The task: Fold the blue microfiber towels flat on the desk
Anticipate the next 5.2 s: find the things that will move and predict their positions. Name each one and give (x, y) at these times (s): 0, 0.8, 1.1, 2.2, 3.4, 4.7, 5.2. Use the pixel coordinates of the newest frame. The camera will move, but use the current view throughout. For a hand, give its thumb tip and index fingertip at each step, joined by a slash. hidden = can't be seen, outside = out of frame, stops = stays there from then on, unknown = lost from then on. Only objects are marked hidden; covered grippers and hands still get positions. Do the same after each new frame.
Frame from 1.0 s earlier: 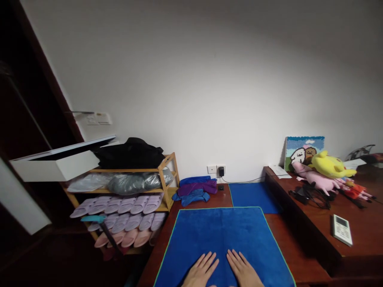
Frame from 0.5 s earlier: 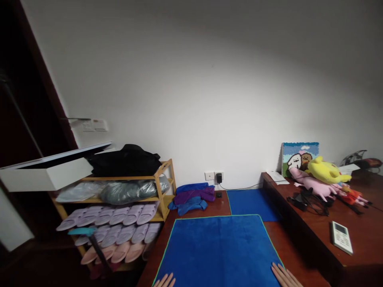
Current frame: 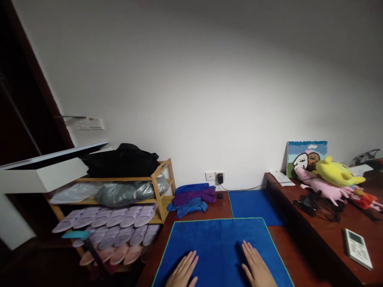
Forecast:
left hand: (193, 278)/(198, 257) (181, 230)/(179, 221) (211, 235)/(213, 224) (185, 233)/(183, 224) (184, 233)/(184, 224) (185, 232)/(183, 223) (193, 254)/(194, 240)
right hand: (244, 265)/(242, 245) (258, 225)/(258, 217) (223, 234)/(223, 223) (207, 235)/(209, 224) (218, 232)/(220, 222) (257, 239)/(258, 229) (209, 251)/(210, 237)

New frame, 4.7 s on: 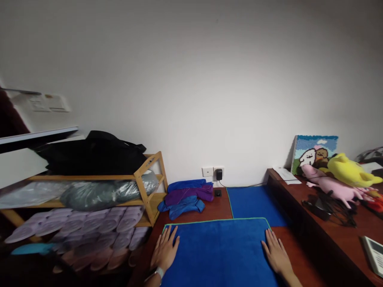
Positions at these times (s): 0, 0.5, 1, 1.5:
left hand: (177, 237)/(176, 226) (188, 265)/(188, 247) stops
right hand: (261, 243)/(261, 231) (207, 263)/(208, 244) (270, 252)/(268, 239) (215, 279)/(216, 255)

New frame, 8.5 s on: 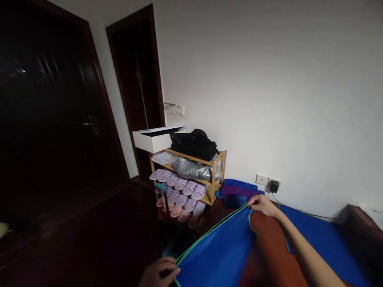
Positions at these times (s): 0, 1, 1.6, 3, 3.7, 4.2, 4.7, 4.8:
blue microfiber towel with green trim: (223, 254) outside outside (250, 263) stops
left hand: (181, 265)/(177, 269) (221, 244)/(215, 242) (222, 239)/(217, 237) outside/(249, 267) (238, 259)/(238, 244) (235, 242)/(234, 229) (237, 230)/(233, 218) (234, 228)/(230, 217)
right hand: (248, 207)/(249, 208) outside outside outside/(290, 286) (280, 276)/(290, 267) (277, 262)/(286, 255) (277, 252)/(283, 244) (278, 253)/(285, 245)

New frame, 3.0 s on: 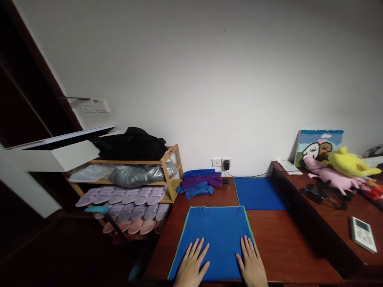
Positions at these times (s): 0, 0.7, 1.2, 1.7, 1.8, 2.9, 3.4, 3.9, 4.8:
blue microfiber towel with green trim: (217, 241) (217, 241) (217, 241) (217, 241) (217, 241) (206, 226) (208, 226) (208, 231) (210, 232)
left hand: (207, 262)/(209, 243) (202, 242)/(201, 229) (198, 229)/(196, 218) (199, 218)/(195, 210) (196, 218)/(193, 210) (183, 229)/(176, 219) (191, 228)/(190, 218) (197, 249)/(194, 238) (209, 226)/(209, 215)
right hand: (236, 253)/(242, 238) (235, 235)/(241, 224) (232, 226)/(239, 217) (232, 219)/(237, 210) (233, 219)/(238, 210) (221, 208)/(225, 199) unknown

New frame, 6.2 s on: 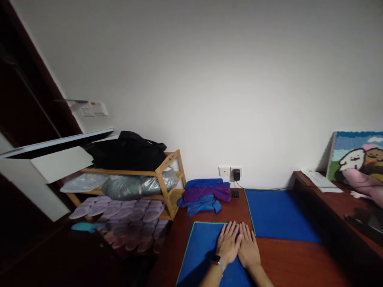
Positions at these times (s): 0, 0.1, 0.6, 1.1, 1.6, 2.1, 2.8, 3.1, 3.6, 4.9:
left hand: (241, 236)/(241, 223) (234, 236)/(234, 223) (207, 227)/(206, 217) (237, 235)/(237, 224) (203, 233)/(204, 221) (237, 250)/(237, 234) (201, 253)/(199, 236) (210, 254)/(209, 237) (231, 260)/(231, 240) (195, 279)/(196, 257)

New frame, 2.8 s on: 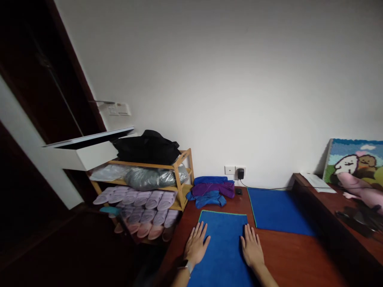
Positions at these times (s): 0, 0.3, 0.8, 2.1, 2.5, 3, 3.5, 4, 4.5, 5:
left hand: (208, 236)/(206, 223) (217, 238)/(216, 224) (234, 243)/(234, 228) (204, 256)/(205, 240) (216, 265)/(217, 246) (231, 269)/(233, 251) (200, 279)/(195, 258) (223, 285)/(225, 263) (209, 286)/(207, 264) (224, 269)/(224, 251)
right hand: (241, 237)/(245, 226) (240, 246)/(244, 234) (240, 242)/(243, 230) (241, 257)/(245, 243) (242, 269)/(246, 252) (240, 271)/(243, 253) (240, 271)/(244, 254) (241, 285)/(243, 265) (242, 285)/(244, 265) (241, 268)/(244, 252)

